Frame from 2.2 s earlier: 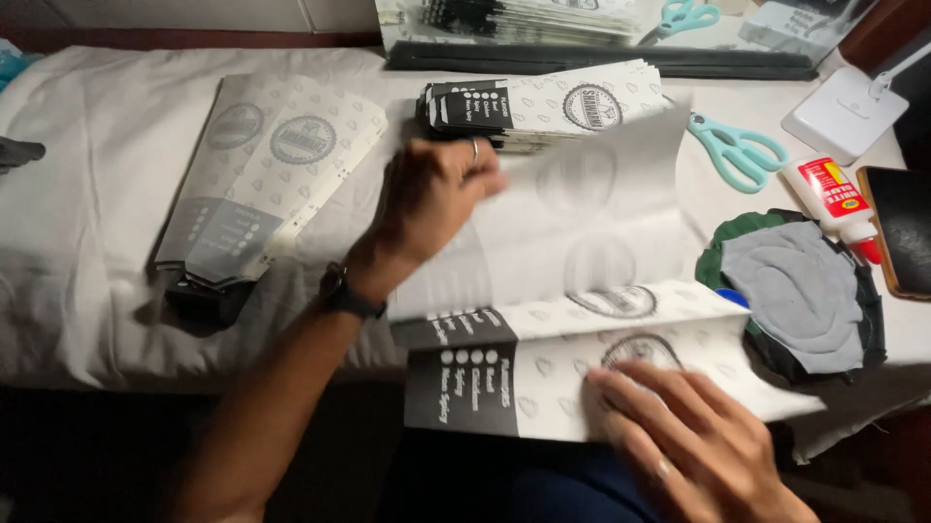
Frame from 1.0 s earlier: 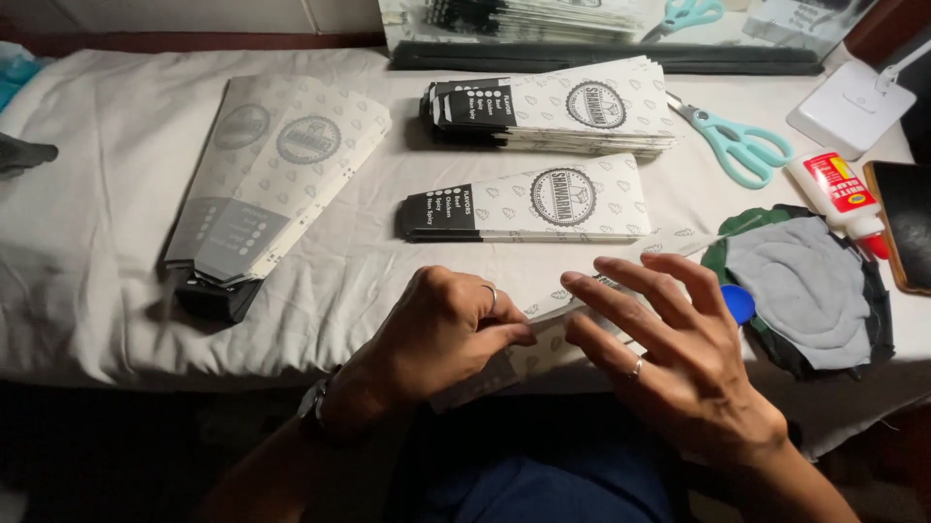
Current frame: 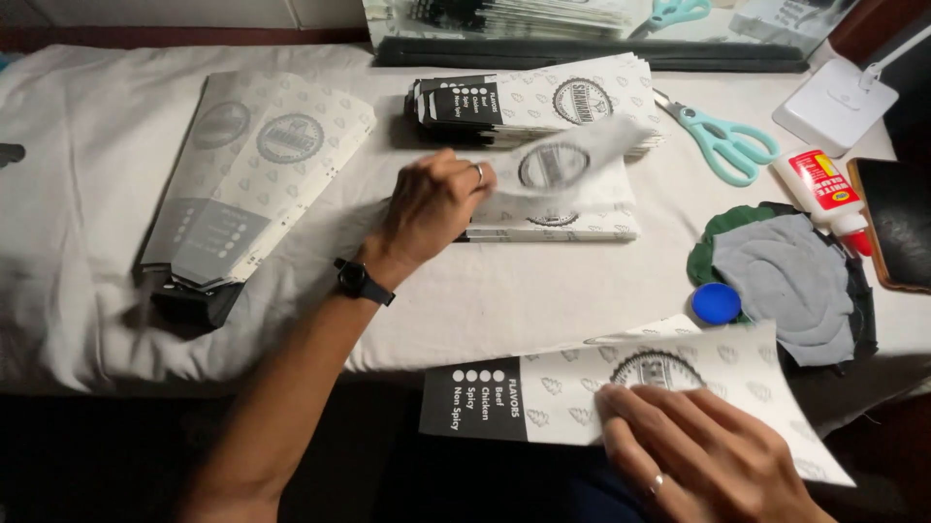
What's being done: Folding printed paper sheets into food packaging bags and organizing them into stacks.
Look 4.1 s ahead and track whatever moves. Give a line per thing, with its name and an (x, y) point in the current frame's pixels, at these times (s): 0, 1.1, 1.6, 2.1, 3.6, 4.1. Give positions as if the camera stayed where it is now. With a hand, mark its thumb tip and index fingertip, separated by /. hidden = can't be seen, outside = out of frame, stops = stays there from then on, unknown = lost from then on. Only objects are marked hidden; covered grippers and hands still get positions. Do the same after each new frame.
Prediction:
folded printed paper bag: (626, 392) (561, 333) (630, 403) (587, 304) (621, 304) (597, 286)
folded printed paper bag: (531, 171) (517, 188) hidden hidden hidden hidden
folded printed paper bag: hidden (537, 293) (533, 183) (534, 187) hidden hidden
folded printed paper bag: hidden hidden hidden (558, 281) (528, 191) (528, 191)
left hand: (480, 184)/(485, 187) (528, 304)/(520, 296) (495, 155)/(492, 156) (527, 329)/(520, 318) (541, 280)/(527, 240) (530, 331)/(526, 324)
right hand: (617, 441)/(612, 429) (575, 313)/(587, 326) (618, 454)/(622, 448) (586, 303)/(573, 306) (601, 337)/(592, 334) (581, 324)/(569, 322)

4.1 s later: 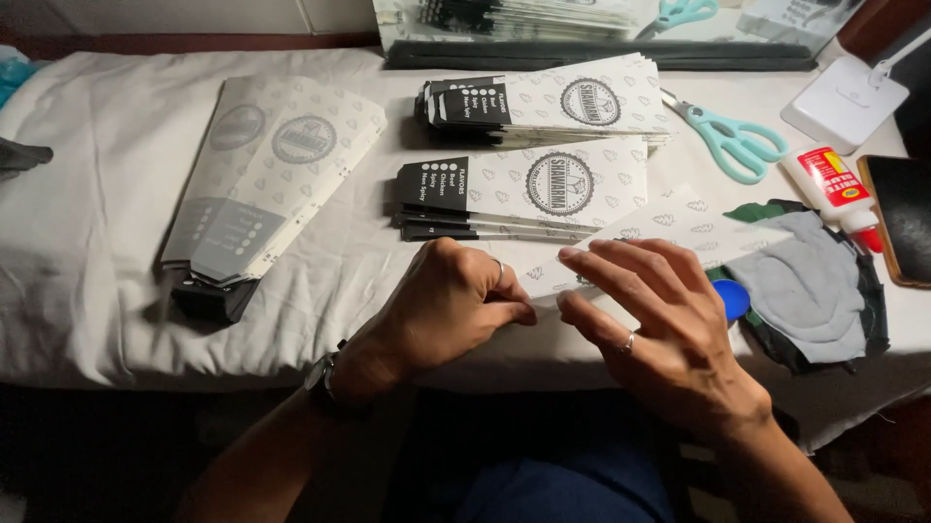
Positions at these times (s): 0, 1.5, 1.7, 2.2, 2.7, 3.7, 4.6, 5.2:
folded printed paper bag: (596, 269) (553, 214) (518, 181) (512, 188) (509, 205) (538, 199) (517, 208) (537, 215)
small stack of folded paper bags: (524, 228) (524, 228) (524, 228) (488, 206) (491, 217) (525, 201) (492, 213) (526, 220)
left hand: (533, 315)/(528, 308) (435, 130)/(425, 155) (404, 128)/(404, 144) (485, 248)/(477, 160) (458, 241)/(466, 202) (493, 249)/(480, 193) (480, 237)/(468, 170) (481, 225)/(481, 200)
right hand: (580, 303)/(568, 300) (606, 146)/(584, 157) (537, 171)/(534, 164) (536, 270)/(515, 154) (541, 268)/(515, 168) (505, 323)/(517, 248) (576, 241)/(597, 173) (600, 199)/(594, 187)

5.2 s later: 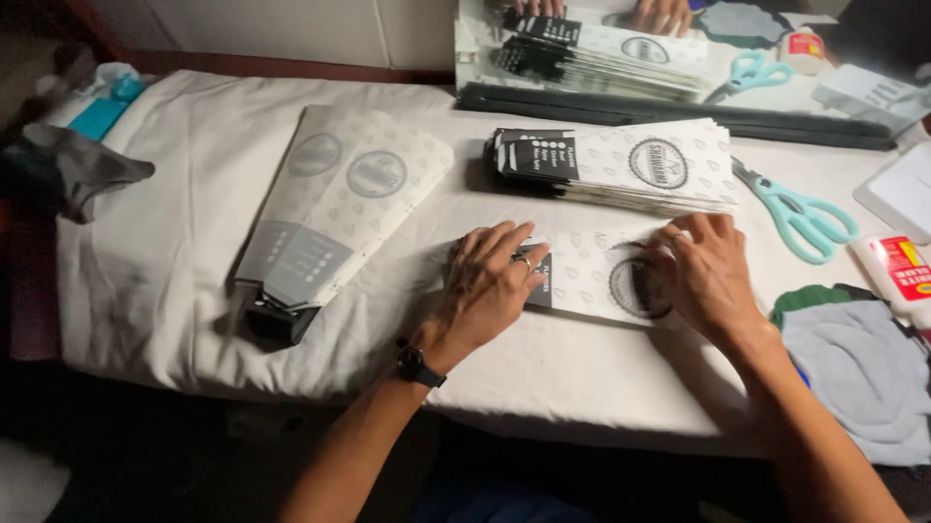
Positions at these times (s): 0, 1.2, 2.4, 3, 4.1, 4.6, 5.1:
folded printed paper bag: (596, 276) (620, 246) (613, 159) stops
small stack of folded paper bags: (596, 293) (621, 270) hidden hidden hidden hidden hidden
left hand: (537, 276)/(539, 251) (545, 274)/(578, 197) (380, 243)/(357, 250) (378, 241)/(349, 255) (375, 241)/(334, 246) (345, 230)/(342, 245) (348, 223)/(346, 251)
right hand: (656, 259)/(651, 245) (693, 239)/(676, 218) (588, 221)/(577, 187) (554, 300)/(528, 277) (558, 296)/(533, 276) (561, 296)/(534, 276) (450, 269)/(424, 239)

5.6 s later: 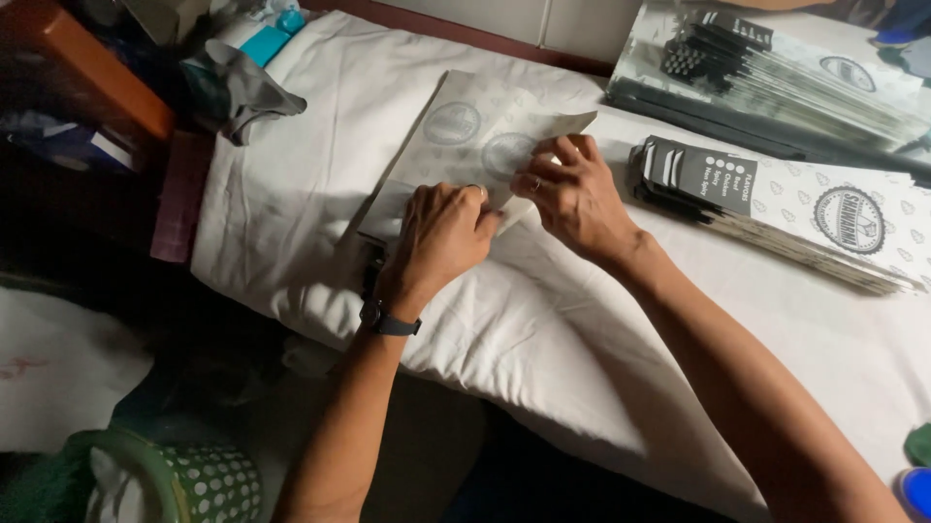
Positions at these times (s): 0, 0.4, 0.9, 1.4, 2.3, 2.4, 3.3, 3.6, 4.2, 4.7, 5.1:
unfolded printed paper sheets: (465, 160) (471, 161) (705, 405) (788, 367) (735, 372) (737, 372) (731, 367) (732, 368) (731, 366) stops
left hand: (487, 213)/(471, 226) (476, 210)/(475, 217) (661, 378)/(631, 408) (722, 395)/(726, 382) (607, 391)/(598, 390) (604, 383)/(600, 389) (594, 393)/(596, 370) (596, 394)/(596, 385) (603, 374)/(588, 381) (600, 377)/(583, 375) (597, 374)/(621, 382)
right hand: (513, 184)/(521, 193) (506, 173)/(516, 173) (747, 419)/(750, 393) (811, 439)/(792, 418) (688, 440)/(686, 428) (672, 436)/(679, 422) (661, 433)/(665, 420) (662, 430)/(663, 419) (683, 423)/(663, 419) (670, 416)/(668, 409) (657, 422)/(666, 416)

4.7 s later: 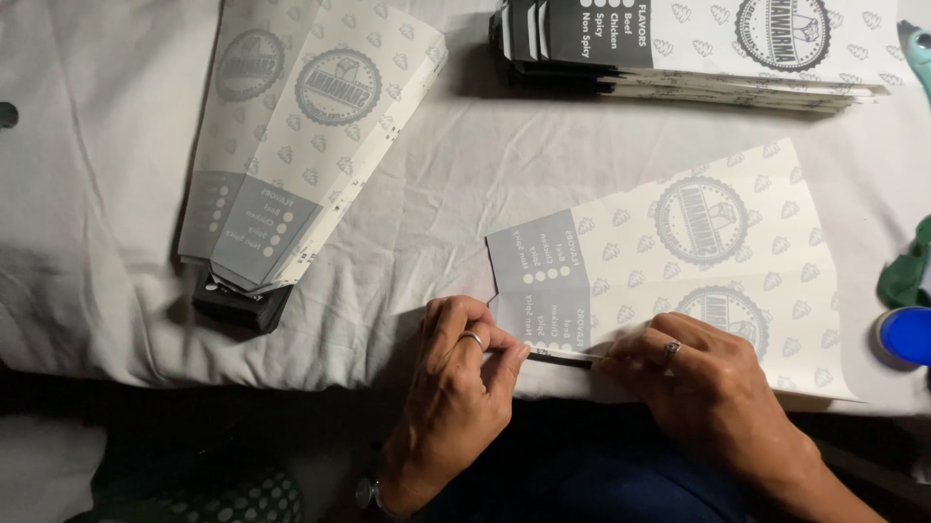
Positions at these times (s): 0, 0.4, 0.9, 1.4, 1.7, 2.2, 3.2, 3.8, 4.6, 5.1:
left hand: (524, 344)/(502, 351) (515, 347)/(544, 350) (526, 367)/(506, 333) (516, 347)/(503, 351) (558, 375)/(565, 362) (585, 395)/(607, 363) (602, 429)/(704, 381) (599, 416)/(713, 391) (550, 370)/(719, 385) (551, 364)/(718, 376)
right hand: (616, 358)/(612, 353) (607, 365)/(613, 357) (608, 365)/(611, 356) (606, 366)/(608, 358) (608, 360)/(613, 353) (682, 369)/(675, 366) (715, 379)/(722, 374) (777, 389)/(773, 393) (770, 382)/(799, 384) (796, 369)/(807, 368)

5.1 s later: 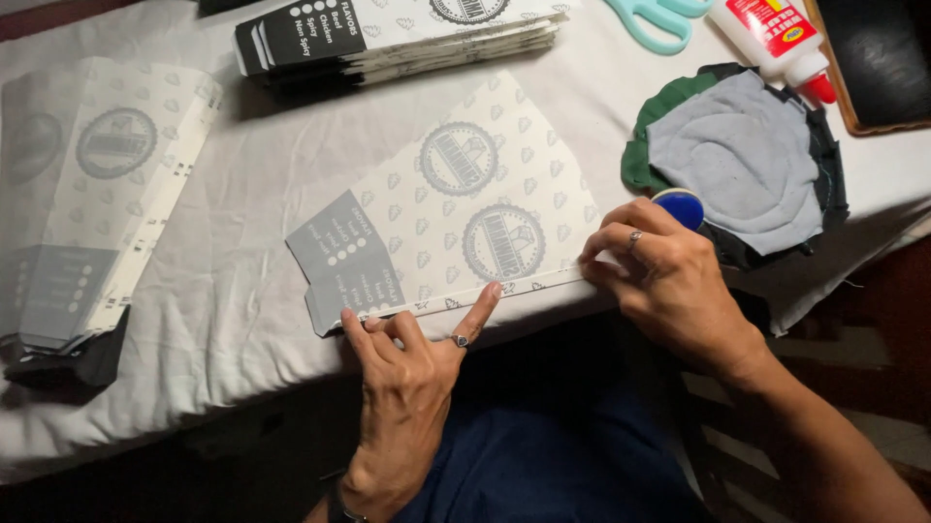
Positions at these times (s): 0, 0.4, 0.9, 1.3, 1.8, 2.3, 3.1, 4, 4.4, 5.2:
blue bottle cap: (678, 209) (668, 205) (613, 265) (577, 281) (613, 266) (618, 256) (528, 286) (462, 298) (411, 312) (449, 309)
unfolded printed paper sheets: (448, 218) (446, 218) (442, 221) (440, 217) (443, 225) (481, 209) (433, 227) (445, 216) (436, 221) (436, 221)
left hand: (372, 327)/(501, 288) (379, 331)/(501, 286) (387, 333)/(499, 287) (391, 332)/(499, 286) (439, 343)/(508, 286) (423, 329)/(513, 284) (406, 338)/(434, 306) (452, 348)/(435, 297) (439, 335)/(420, 284) (427, 312)/(412, 291)
right hand: (582, 265)/(585, 261) (637, 233)/(658, 201) (613, 284)/(595, 270) (579, 304)/(560, 288) (612, 299)/(591, 285) (627, 264)/(606, 243) (533, 318)/(508, 297) (462, 331)/(440, 278) (479, 312)/(476, 288) (490, 298)/(479, 292)

